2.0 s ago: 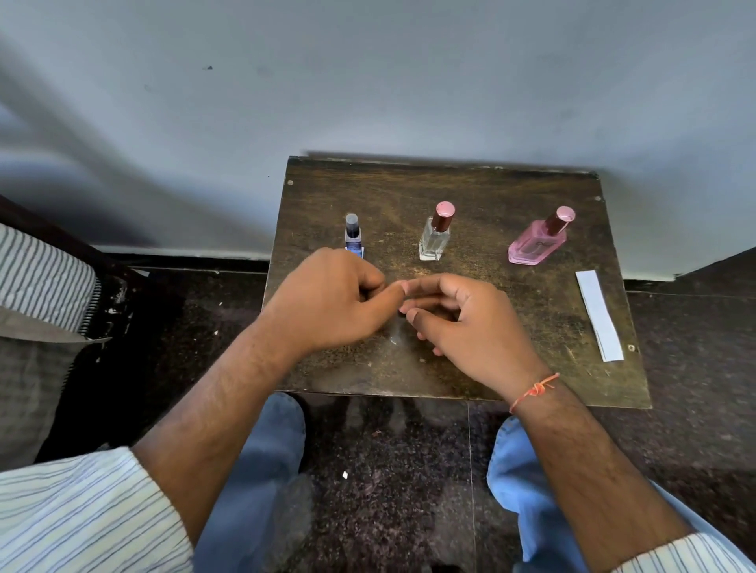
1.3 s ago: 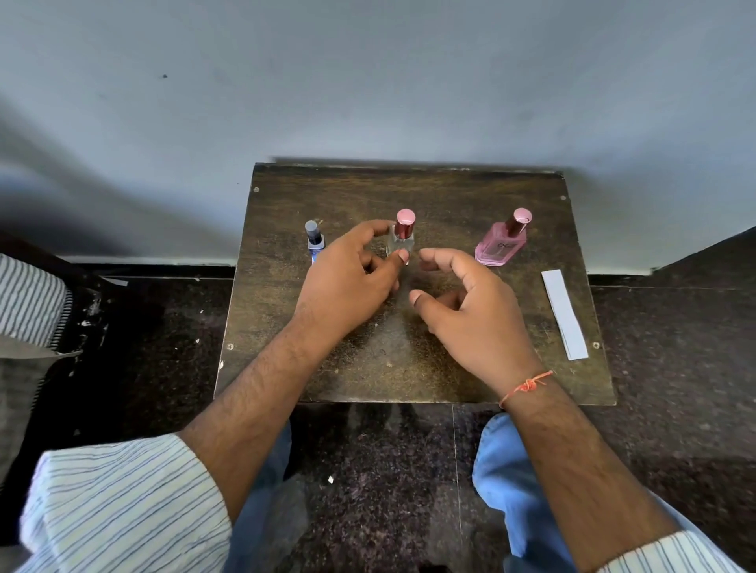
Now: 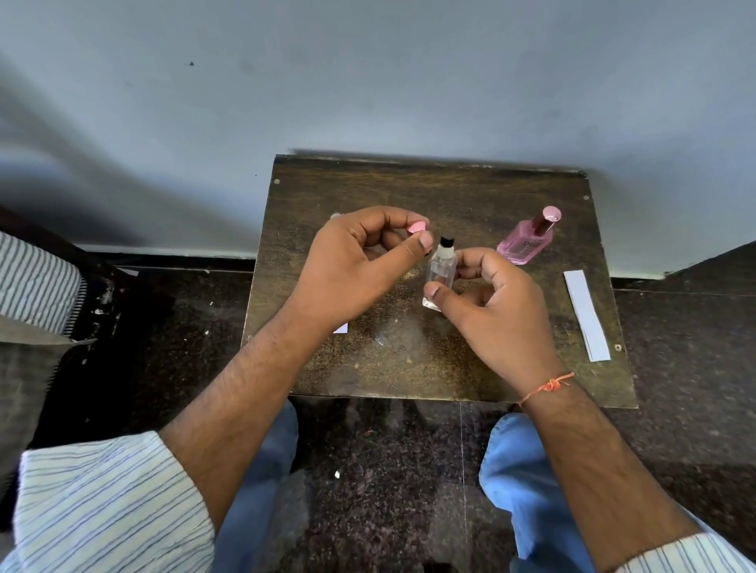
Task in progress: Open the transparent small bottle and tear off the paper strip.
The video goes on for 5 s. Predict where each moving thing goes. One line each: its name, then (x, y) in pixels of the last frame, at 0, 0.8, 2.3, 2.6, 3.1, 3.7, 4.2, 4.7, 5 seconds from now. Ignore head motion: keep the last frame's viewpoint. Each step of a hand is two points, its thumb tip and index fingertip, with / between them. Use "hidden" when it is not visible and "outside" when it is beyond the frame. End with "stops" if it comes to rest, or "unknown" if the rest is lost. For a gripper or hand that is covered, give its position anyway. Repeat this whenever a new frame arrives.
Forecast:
small clear glass bottle: (441, 274) (448, 279) (452, 287) stops
metallic pink bottle cap: (416, 229) (402, 264) stops
folded stack of white paper strips: (587, 315) (587, 315) (569, 301) (484, 325) (482, 341) (459, 346) (471, 352) stops
left hand: (415, 239)/(415, 228) (412, 273)/(415, 236) (409, 205)/(402, 264) (434, 362)/(445, 385) (468, 336)/(478, 343) (461, 330)/(472, 341) (457, 339)/(474, 343) stops
right hand: (430, 285)/(445, 267) (440, 294)/(452, 267) (559, 305)/(572, 306) (478, 328)/(488, 332) (476, 332)/(478, 348) (471, 340)/(481, 331) (467, 353)/(474, 332) (466, 366)/(467, 333) (466, 367)/(466, 332)

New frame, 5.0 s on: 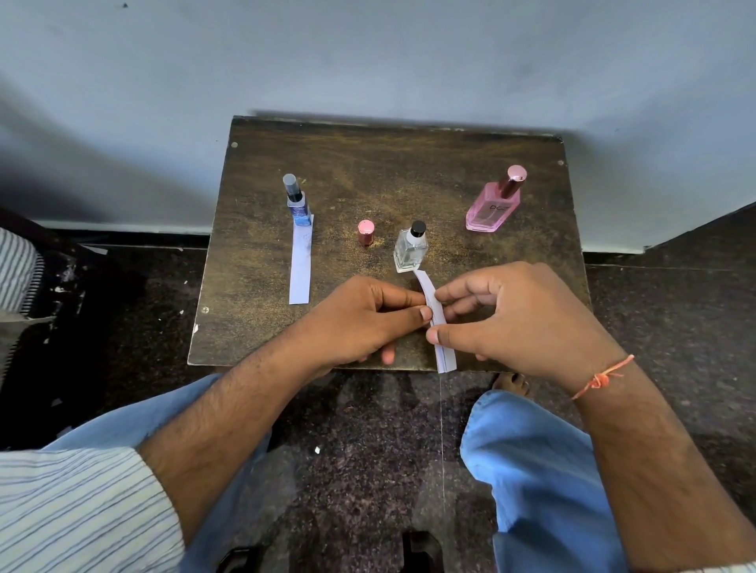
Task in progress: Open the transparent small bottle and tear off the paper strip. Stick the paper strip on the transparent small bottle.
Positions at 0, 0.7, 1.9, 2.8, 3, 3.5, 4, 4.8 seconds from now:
folded stack of white paper strips: (438, 321) (450, 303) (497, 273) (461, 324) (460, 327) (476, 306) (452, 264) (558, 295)
single white paper strip: hidden (433, 324) (426, 339) (441, 329) (434, 331) (431, 318) (445, 319) (441, 324)
left hand: (427, 310)/(439, 315) (418, 314)/(429, 314) (429, 316)/(435, 331) (440, 305)/(455, 313) (434, 306)/(442, 322) (428, 302)/(438, 315) (442, 306)/(450, 316) (433, 346)/(443, 334)
right hand: (426, 335)/(430, 300) (449, 310)/(439, 300) (493, 267)/(487, 270) (443, 281)/(440, 305) (435, 290)/(438, 307) (477, 274)/(477, 294) (472, 256)/(473, 265) (566, 266)/(566, 252)

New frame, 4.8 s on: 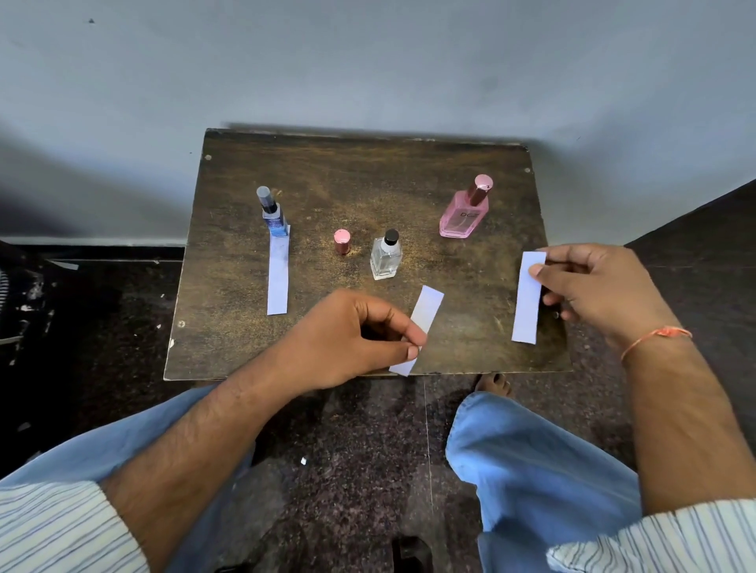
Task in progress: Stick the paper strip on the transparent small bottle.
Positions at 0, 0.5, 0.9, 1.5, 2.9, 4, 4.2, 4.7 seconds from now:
small clear glass bottle: (385, 256) (385, 256) (385, 256) (389, 267) (416, 263) (428, 263) stops
single white paper strip: (417, 330) (376, 321) (354, 314) (353, 306) (364, 306) stops
left hand: (410, 351)/(419, 339) (382, 337)/(391, 297) (361, 326)/(367, 262) (360, 331)/(365, 248) (372, 329)/(373, 245) stops
right hand: (535, 269)/(535, 255) (540, 233)/(545, 226) (415, 254)/(419, 220) (388, 273)/(389, 253) (389, 242)/(397, 272) (395, 242)/(400, 271) (401, 245)/(398, 269) (405, 248)/(395, 265)

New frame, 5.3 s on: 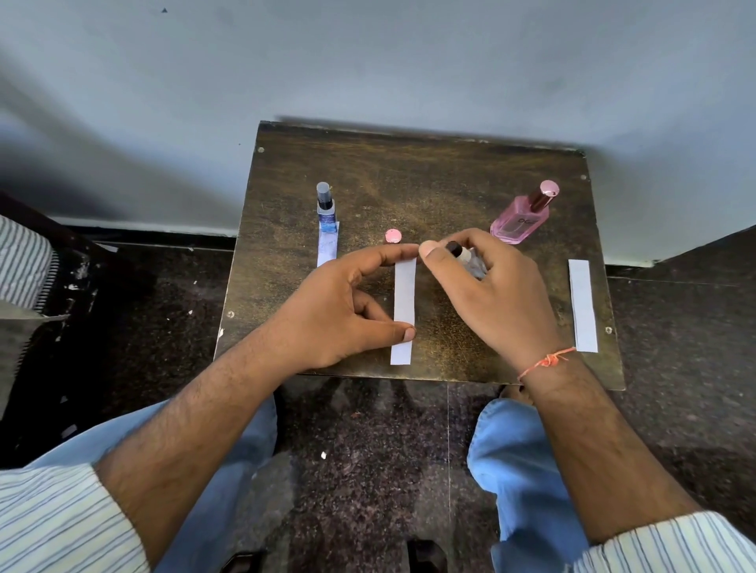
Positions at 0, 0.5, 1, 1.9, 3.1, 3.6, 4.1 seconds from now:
small clear glass bottle: (470, 261) (433, 251) (445, 250) (511, 272) (474, 272) (455, 269) (455, 272)
metallic pink bottle cap: (393, 239) (393, 239) (409, 235) (467, 250) (414, 262) (406, 231) (418, 249)
single white paper strip: (404, 311) (371, 296) (375, 292) (402, 276) (398, 285) stops
left hand: (413, 334)/(419, 249) (383, 318)/(388, 233) (384, 307)/(390, 235) (399, 264)/(415, 211) (402, 274)/(411, 251) (401, 248)/(393, 213) (415, 264)/(416, 226)
right hand: (433, 242)/(440, 261) (390, 250)/(403, 216) (406, 239)/(414, 229) (466, 258)/(472, 241) (414, 283)/(415, 254) (435, 278)/(432, 259) (435, 281)/(428, 242)

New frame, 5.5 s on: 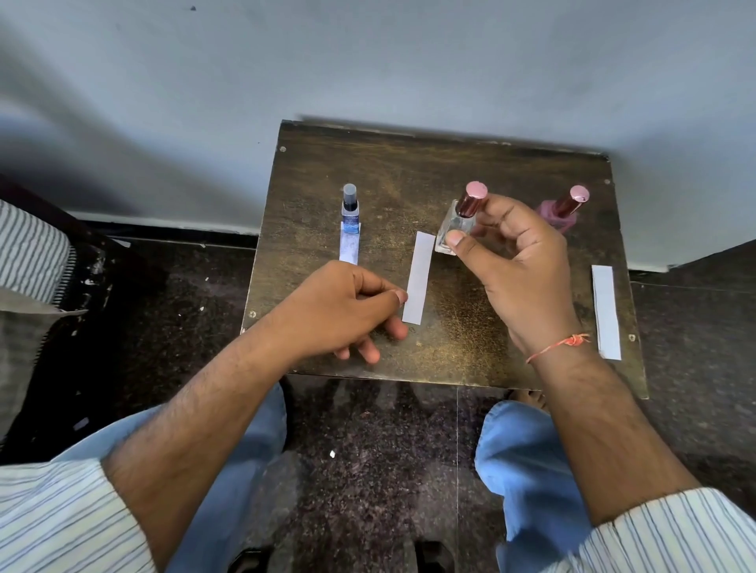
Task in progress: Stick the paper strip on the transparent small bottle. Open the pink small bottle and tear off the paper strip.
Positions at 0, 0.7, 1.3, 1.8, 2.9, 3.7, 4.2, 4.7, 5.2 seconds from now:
small clear glass bottle: (456, 228) (441, 224) (427, 229) stops
metallic pink bottle cap: (472, 198) (461, 198) (437, 205) (437, 202) stops
folded stack of white paper strips: (606, 312) (606, 312) (606, 312) (606, 312) (606, 312) (607, 312) (607, 312) (632, 302) (519, 306)
single white paper strip: (418, 278) (418, 278) (427, 263) stops
left hand: (399, 294)/(407, 305) (404, 297)/(413, 310) (405, 297)/(418, 305) (399, 292)/(415, 296) (407, 286)/(418, 290) (456, 284)/(466, 294) (475, 289)/(488, 295) (483, 289)/(494, 293) (483, 302)/(487, 300)
right hand: (450, 235)/(466, 202) (441, 237)/(451, 203) (428, 240)/(433, 205) (427, 238)/(434, 198) (434, 248)/(450, 194) (502, 274)/(508, 264) (578, 298)/(623, 268) (605, 294)/(628, 284) (521, 303)/(518, 285)

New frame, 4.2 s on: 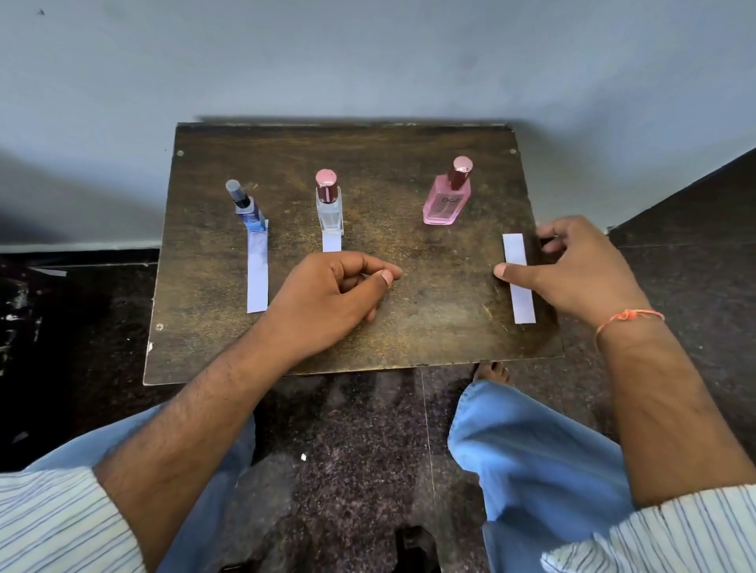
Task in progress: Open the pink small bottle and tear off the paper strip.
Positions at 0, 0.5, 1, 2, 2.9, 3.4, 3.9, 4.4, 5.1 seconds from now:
folded stack of white paper strips: (519, 278) (534, 264) (408, 282) (349, 282) (355, 280) (346, 292) (361, 277) (368, 277) (363, 290)
left hand: (382, 272)/(396, 276) (386, 270)/(400, 273) (389, 284)/(394, 281) (352, 280)/(352, 282) (360, 282)/(364, 282) (371, 291)/(355, 297) (354, 275)/(345, 268) (361, 288)/(369, 291) (362, 276)/(369, 290)
right hand: (493, 268)/(535, 233) (514, 261)/(533, 248) (414, 279)/(421, 262) (373, 275)/(374, 247) (379, 279)/(383, 256) (375, 273)/(379, 251) (393, 270)/(394, 242) (381, 280)/(383, 248) (386, 268)/(374, 246)

